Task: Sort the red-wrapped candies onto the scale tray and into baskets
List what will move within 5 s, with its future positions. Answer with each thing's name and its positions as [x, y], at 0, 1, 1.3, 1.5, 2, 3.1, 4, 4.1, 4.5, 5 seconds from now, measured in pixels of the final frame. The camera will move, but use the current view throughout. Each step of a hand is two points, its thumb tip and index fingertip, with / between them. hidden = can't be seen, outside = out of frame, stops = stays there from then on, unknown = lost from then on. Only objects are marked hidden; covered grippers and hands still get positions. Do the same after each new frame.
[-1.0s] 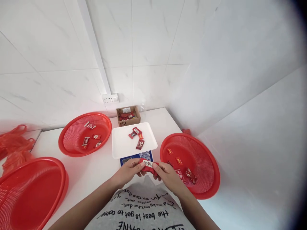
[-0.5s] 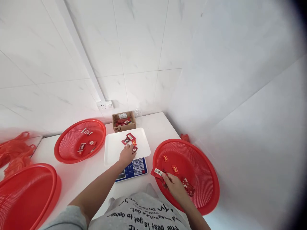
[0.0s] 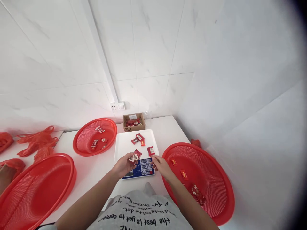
red candy with white label: [151, 151] [147, 146] stops
dark red candy with round emblem: [135, 157] [119, 186] [118, 185] [117, 187] [132, 185] [159, 165] [136, 150] stops
red and black candy: [135, 141] [135, 141] [135, 141] [135, 141] [135, 141] [135, 141] [133, 140] [135, 144] [131, 167] [120, 174]
left hand: [136, 153]/[137, 156] [114, 183]/[115, 195] [107, 176]/[114, 198] [108, 184]/[112, 188] [126, 180]/[132, 189] [159, 161]/[157, 164] [131, 145]/[134, 140] [132, 148]/[135, 142] [124, 170]/[133, 161] [116, 167]/[115, 177]
right hand: [151, 157]/[151, 161] [123, 182]/[124, 188] [120, 187]/[120, 183] [121, 186]/[120, 178] [134, 178]/[139, 191] [169, 168]/[170, 179] [156, 187]/[156, 191] [152, 183]/[152, 187] [132, 163]/[134, 171] [123, 168]/[127, 181]

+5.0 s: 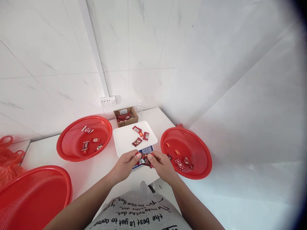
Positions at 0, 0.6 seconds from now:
red and black candy: [144, 160] [165, 150]
left hand: [144, 153]/[141, 164] [165, 145]/[158, 154]
right hand: [148, 153]/[151, 164] [169, 143]/[173, 153]

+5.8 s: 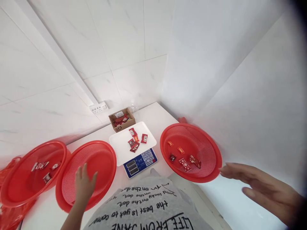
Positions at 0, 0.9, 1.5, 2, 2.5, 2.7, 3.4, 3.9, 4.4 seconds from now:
red candy with white label: [144, 138] [144, 138] [144, 138] [144, 138] [144, 138] [144, 138] [133, 135] [102, 166] [101, 166]
dark red candy with round emblem: [135, 147] [137, 144] [135, 146] [110, 154] [104, 168] [102, 174] stops
red and black candy: [131, 142] hidden hidden [104, 155] hidden hidden hidden [112, 170] [112, 170]
red candy with white label: [133, 132] [133, 132] [133, 132] [133, 132] [133, 132] [132, 131] hidden hidden [95, 166]
small red and gold candy: [136, 138] [136, 138] [136, 138] [136, 138] [136, 138] [138, 135] hidden hidden [84, 181]
left hand: [97, 169]/[88, 163] [134, 148]/[137, 144] [132, 150]/[136, 144] [108, 154]/[109, 150] [129, 148]/[125, 138] [143, 135]/[134, 129] [133, 137]/[134, 135] [102, 159]/[95, 157] [136, 152]/[133, 144]
right hand: [226, 177]/[212, 162] [157, 169]/[152, 163] [153, 174]/[148, 168] [157, 175]/[150, 169] [161, 175]/[154, 169] [167, 176]/[161, 169] [165, 172]/[160, 166] [192, 161]/[191, 155] unknown

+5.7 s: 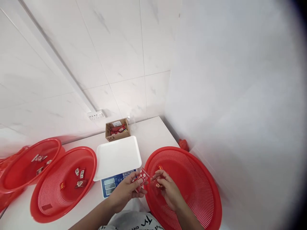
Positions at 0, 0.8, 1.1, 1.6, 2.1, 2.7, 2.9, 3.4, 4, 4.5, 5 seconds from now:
red packet with white circle pattern: [142, 180] [119, 206] outside outside outside outside outside outside [131, 229] outside outside
dark red snack packet: [159, 185] [125, 226] outside outside hidden hidden hidden outside outside outside outside
left hand: [143, 178]/[144, 176] [124, 204]/[125, 202] [84, 211]/[78, 226] outside outside outside outside outside outside/[130, 223] outside outside
right hand: [156, 179]/[155, 175] [130, 202]/[132, 214] outside outside outside unknown

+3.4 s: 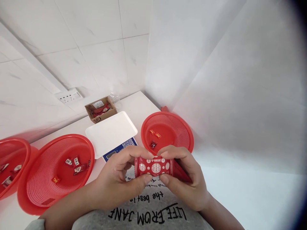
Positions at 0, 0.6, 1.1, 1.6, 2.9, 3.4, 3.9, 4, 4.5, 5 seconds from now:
red packet with white circle pattern: [154, 167] [169, 145] [161, 150] [130, 186] outside [66, 221] [98, 199] [106, 192] [142, 164] [161, 143]
dark red snack packet: [181, 172] [191, 145] [186, 152] [153, 183] outside outside outside [121, 224] [157, 190] [176, 160]
left hand: [149, 175]/[152, 161] [166, 152]/[166, 143] [157, 160]/[158, 150] [123, 198]/[125, 191] outside/[66, 216] outside/[62, 209] [83, 217]/[90, 184] [92, 207]/[98, 177] [135, 176]/[135, 152] [166, 154]/[159, 132]
right hand: [161, 175]/[163, 158] [175, 153]/[174, 139] [168, 158]/[165, 142] [138, 186]/[134, 178] outside outside [112, 209]/[110, 218] [120, 203]/[117, 214] [155, 173]/[149, 184] [173, 146]/[170, 158]

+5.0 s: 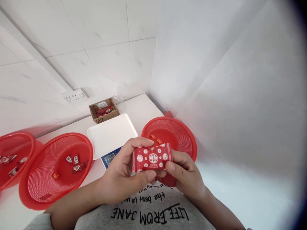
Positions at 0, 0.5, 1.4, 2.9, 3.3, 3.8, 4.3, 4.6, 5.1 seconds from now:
red packet with white circle pattern: [153, 158] [153, 148] [91, 198] outside [108, 189] [135, 156] [128, 142] [124, 146] [115, 159]
dark red snack packet: [167, 180] [167, 167] [104, 222] outside [130, 213] [153, 170] [143, 157] [140, 159] [129, 176]
left hand: [156, 172]/[151, 146] [155, 156]/[151, 138] [81, 192]/[96, 172] outside/[80, 225] [101, 172]/[106, 181] [124, 148]/[125, 164] [119, 137]/[120, 150] [116, 140]/[120, 151] [108, 147]/[109, 161]
right hand: [166, 163]/[162, 176] [164, 155]/[161, 165] [95, 200]/[91, 212] outside [117, 195]/[121, 206] [147, 149]/[148, 160] [133, 139]/[133, 152] [128, 145]/[129, 157] [116, 162]/[118, 172]

